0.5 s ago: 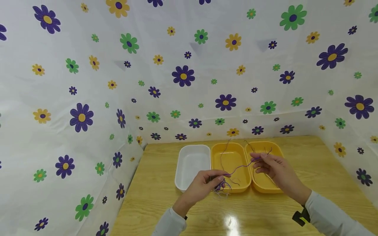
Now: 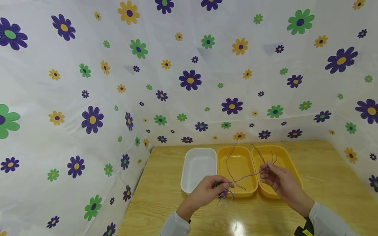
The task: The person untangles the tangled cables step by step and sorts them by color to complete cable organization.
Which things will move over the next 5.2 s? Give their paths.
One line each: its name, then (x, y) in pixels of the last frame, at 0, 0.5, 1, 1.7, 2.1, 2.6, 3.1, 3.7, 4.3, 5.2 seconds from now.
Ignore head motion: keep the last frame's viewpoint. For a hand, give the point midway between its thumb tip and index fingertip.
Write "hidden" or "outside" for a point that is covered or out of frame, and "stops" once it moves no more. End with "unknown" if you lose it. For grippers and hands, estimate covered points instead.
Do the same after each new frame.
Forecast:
tangled bundle of thin cables: (224, 195) (232, 192) (230, 195) (230, 193) (231, 193) (232, 195) (230, 191) (233, 198) (229, 195) (220, 184)
thin pinkish-purple cable: (246, 176) (258, 178) (260, 176) (266, 182) (267, 188) (244, 200) (239, 187) (242, 187) (249, 199) (254, 198)
left hand: (222, 181) (229, 181) (231, 186) (227, 182) (228, 183) (231, 185) (230, 183) (233, 186) (234, 186) (224, 179)
right hand: (252, 162) (232, 181) (233, 179) (238, 178) (231, 179) (232, 184) (231, 181) (234, 175) (238, 170) (236, 176)

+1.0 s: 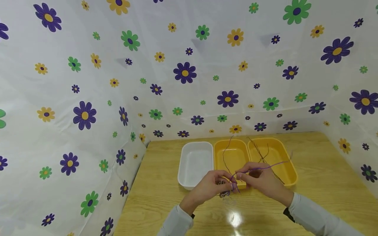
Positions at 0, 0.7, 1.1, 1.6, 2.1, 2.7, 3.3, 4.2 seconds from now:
tangled bundle of thin cables: (226, 188) (226, 187) (227, 186) (228, 188) (226, 185) (228, 191) (225, 188) (216, 178)
thin pinkish-purple cable: (255, 169) (261, 174) (262, 181) (240, 193) (235, 180) (237, 180) (245, 192) (250, 190)
left hand: (227, 180) (223, 175) (224, 176) (227, 179) (226, 176) (228, 180) (230, 179) (220, 173)
right hand: (229, 172) (233, 171) (227, 173) (228, 177) (227, 175) (230, 168) (233, 164) (232, 170)

